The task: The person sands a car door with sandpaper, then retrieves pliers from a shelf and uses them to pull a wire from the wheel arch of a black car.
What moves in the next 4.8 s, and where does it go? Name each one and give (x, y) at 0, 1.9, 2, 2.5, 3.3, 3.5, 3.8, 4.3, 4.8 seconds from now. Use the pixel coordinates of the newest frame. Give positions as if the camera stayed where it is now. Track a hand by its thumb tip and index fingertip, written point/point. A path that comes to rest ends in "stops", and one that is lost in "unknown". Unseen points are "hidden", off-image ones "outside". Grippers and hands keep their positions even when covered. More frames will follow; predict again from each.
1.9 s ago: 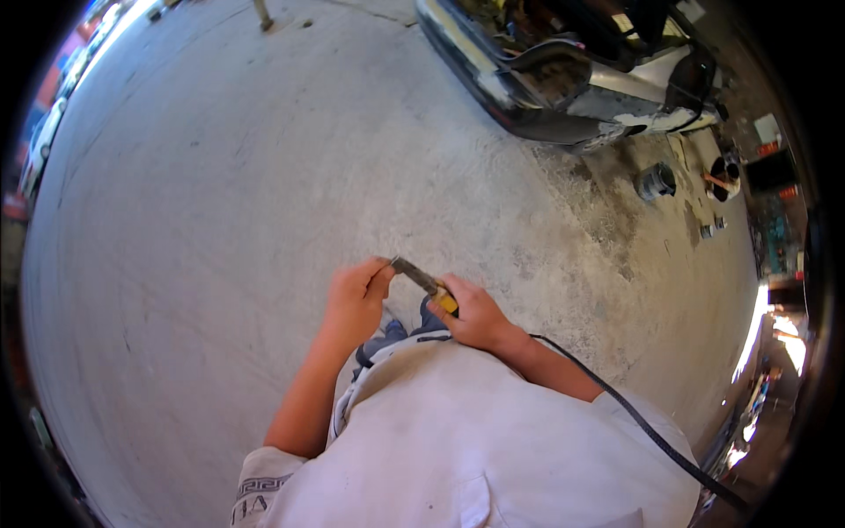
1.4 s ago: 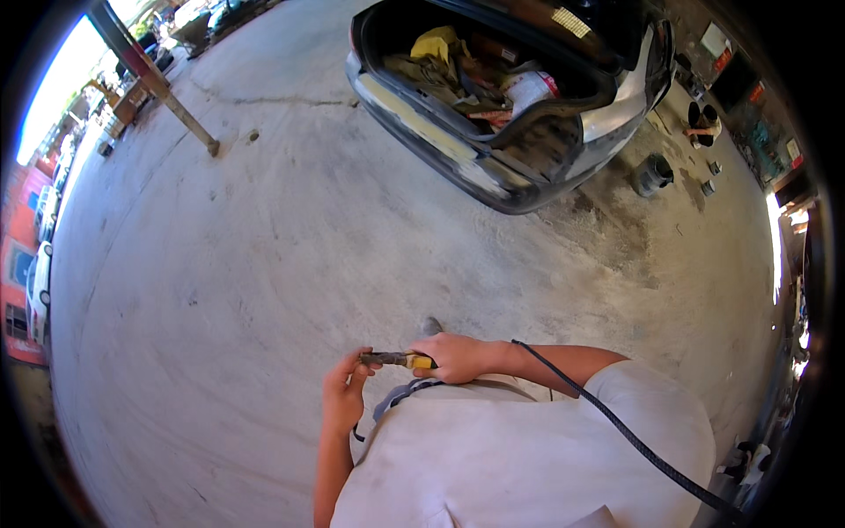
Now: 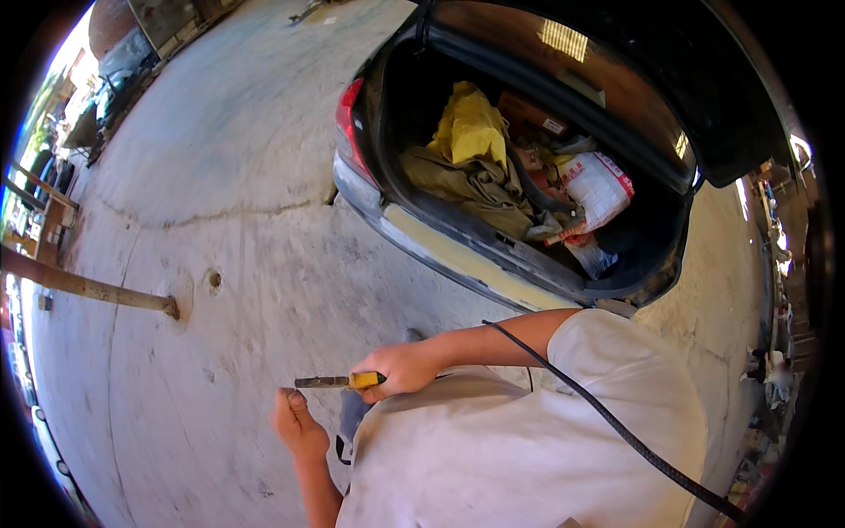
yellow-handled pliers: (346, 381) (226, 58) (228, 56) (257, 24) (268, 13) (263, 15) (258, 15) stops
short bent metal wire: hidden (208, 57) (211, 54) (250, 20) hidden hidden hidden hidden hidden
left hand: (293, 391)/(303, 404) (205, 58)/(208, 62) (207, 56)/(210, 59) (245, 19)/(247, 22) (269, 2)/(271, 6) (266, 2)/(266, 7) (262, 2)/(263, 8) stops
right hand: (368, 402)/(372, 393) (218, 61)/(221, 67) (219, 61)/(223, 66) (249, 24)/(257, 29) (262, 16)/(263, 16) (256, 17)/(257, 18) (251, 18)/(252, 18) stops

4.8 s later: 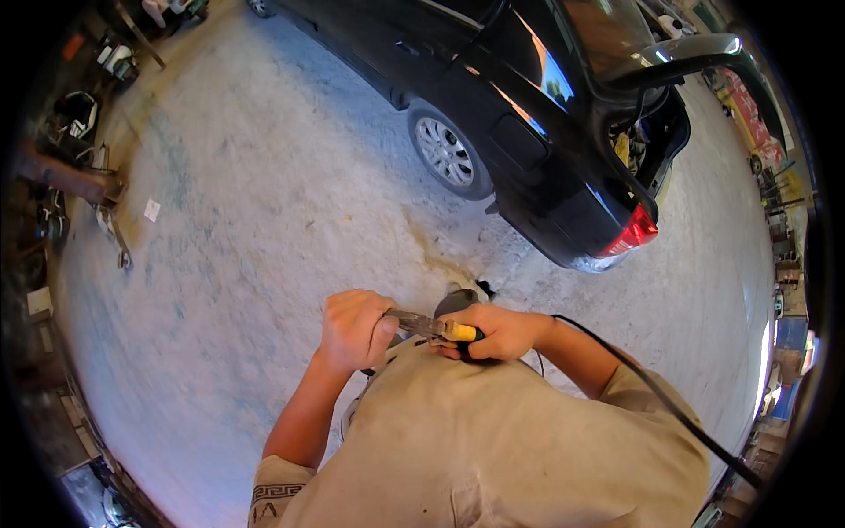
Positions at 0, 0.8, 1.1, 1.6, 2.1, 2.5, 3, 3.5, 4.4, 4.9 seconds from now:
yellow-handled pliers: (437, 329) (411, 156) (421, 130) (415, 169) (420, 191) (417, 186) (417, 187) (413, 189) (428, 191) (440, 184)
short bent metal wire: hidden (376, 139) (399, 144) (420, 150) (425, 175) (422, 176) (419, 177) (416, 178) (435, 172) (448, 162)
left hand: (395, 316)/(388, 312) (378, 131)/(367, 150) (405, 94)/(387, 107) (421, 110)/(436, 101) (450, 123)/(455, 105) (446, 128)/(451, 109) (479, 164)/(491, 156) (451, 124)/(449, 103) (433, 155)/(437, 152) (443, 155)/(444, 157)
right hand: (473, 352)/(447, 352) (429, 176)/(417, 171) (427, 146)/(419, 136) (400, 174)/(403, 168) (409, 195)/(412, 192) (410, 190)/(414, 189) (409, 194)/(414, 192) (406, 196)/(414, 193) (417, 196)/(421, 191) (426, 189)/(439, 178)

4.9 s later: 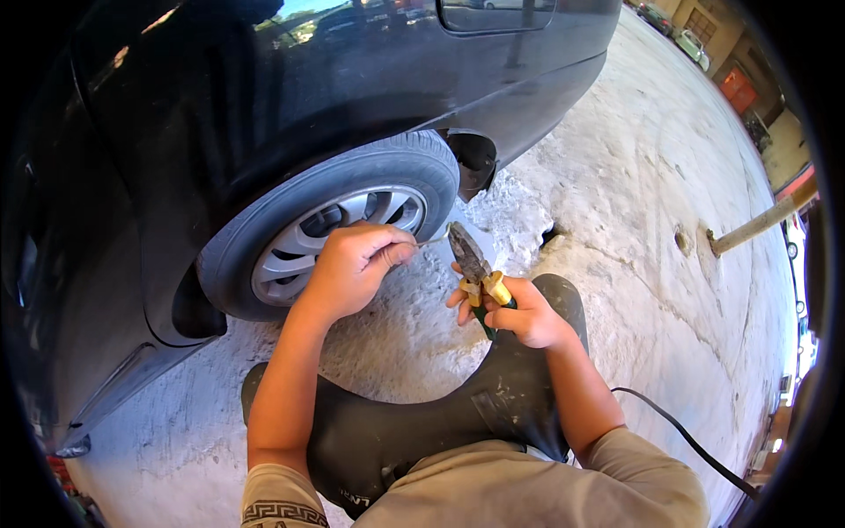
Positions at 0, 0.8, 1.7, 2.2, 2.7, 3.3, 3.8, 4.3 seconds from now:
yellow-handled pliers: (481, 277) (511, 217) (469, 140) (488, 150) (530, 130) (476, 161) (454, 173) (418, 160)
short bent metal wire: (430, 242) (407, 150) (404, 147) (410, 155) (447, 143) (398, 182) (369, 185) (335, 180)
left hand: (405, 249)/(407, 248) (389, 171)/(390, 166) (396, 168)/(396, 160) (396, 165)/(386, 153) (344, 176)/(300, 123) (313, 219)/(293, 173) (329, 195)/(320, 131) (315, 223)/(312, 164)
right hand: (493, 320)/(458, 278) (471, 206)/(484, 199) (410, 132)/(438, 122) (424, 140)/(454, 131) (476, 124)/(502, 109) (414, 176)/(441, 144) (386, 179)/(414, 150) (350, 163)/(374, 135)

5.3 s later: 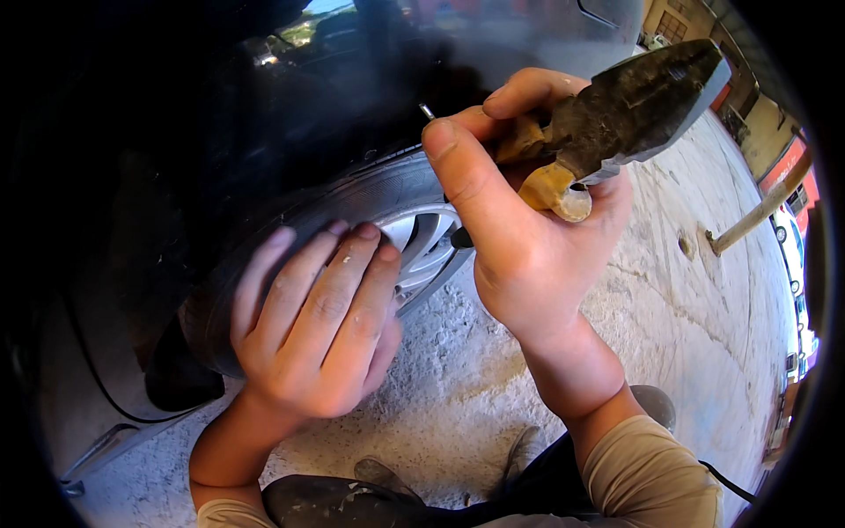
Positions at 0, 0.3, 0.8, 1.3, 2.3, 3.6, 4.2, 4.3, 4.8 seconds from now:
yellow-handled pliers: (576, 148) (573, 147) (567, 142) (564, 134) (568, 128) (588, 146) (535, 341) (525, 324) (530, 306)
short bent metal wire: (407, 150) (409, 148) (419, 144) (418, 140) (432, 141) (424, 167) (434, 219) (432, 220) (460, 236)
left hand: (368, 298)/(383, 253) (366, 228)/(346, 186) (401, 171)/(398, 145) (376, 169)/(398, 142) (401, 166)/(428, 147) (374, 198)/(394, 177) (423, 254)/(429, 251) (423, 252)/(426, 254) (446, 268)/(448, 283)
right hand: (439, 139)/(488, 95) (442, 139)/(499, 91) (447, 137)/(497, 88) (446, 132)/(494, 83) (460, 140)/(507, 84) (457, 148)/(508, 88) (547, 379)/(516, 349) (544, 372)/(508, 339) (552, 355)/(527, 350)

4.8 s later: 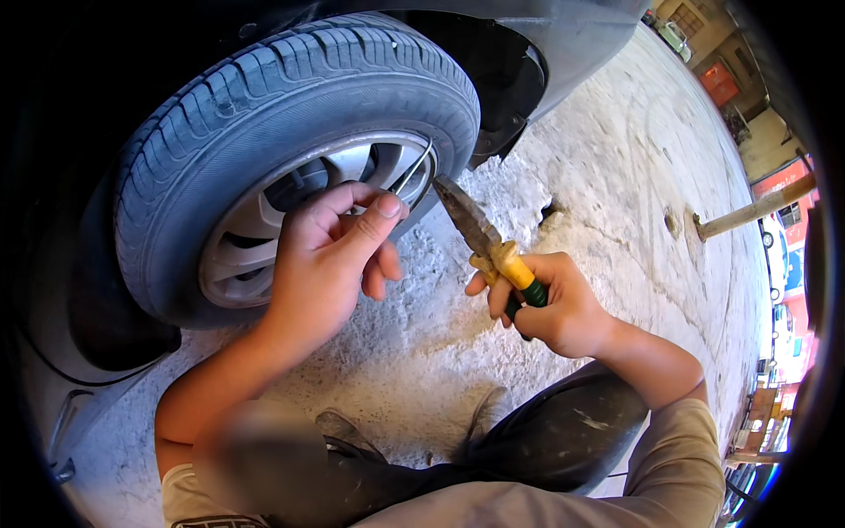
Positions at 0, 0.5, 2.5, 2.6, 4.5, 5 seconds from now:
yellow-handled pliers: (499, 257) (486, 266) (462, 281) (462, 277) (489, 152) (486, 160)
short bent metal wire: (416, 166) (468, 199) (434, 280) (439, 282) hidden hidden
left hand: (395, 203)/(401, 222) (428, 238)/(425, 251) (441, 288)/(443, 309) (442, 291)/(445, 311) unknown
right hand: (521, 318)/(492, 308) (516, 316)/(472, 289) (464, 296)/(478, 294) (464, 295)/(478, 293) (495, 165)/(494, 163) (494, 173)/(491, 170)

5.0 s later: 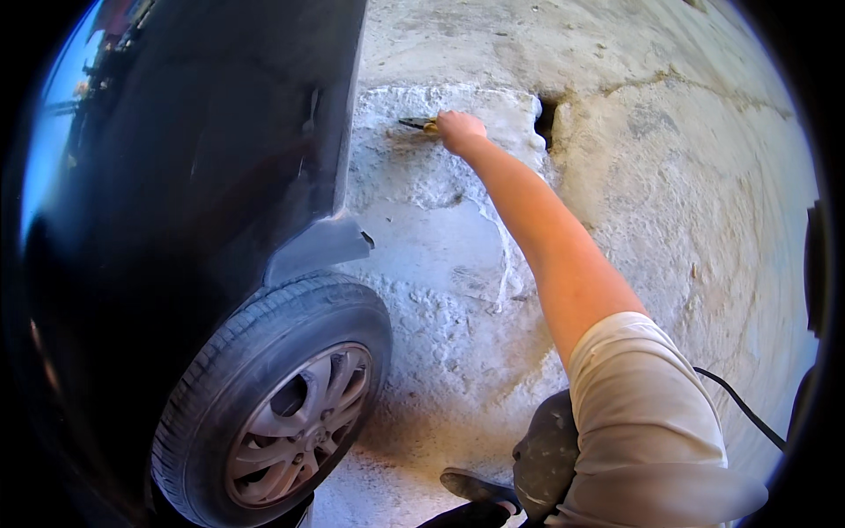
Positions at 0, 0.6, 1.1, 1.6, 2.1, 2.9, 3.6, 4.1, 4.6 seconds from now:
yellow-handled pliers: (428, 125) (482, 155) (519, 312) outside outside hidden hidden hidden hidden
right hand: (449, 130)/(445, 127) (493, 175)/(485, 156) (515, 318)/(496, 312) outside outside outside outside outside outside

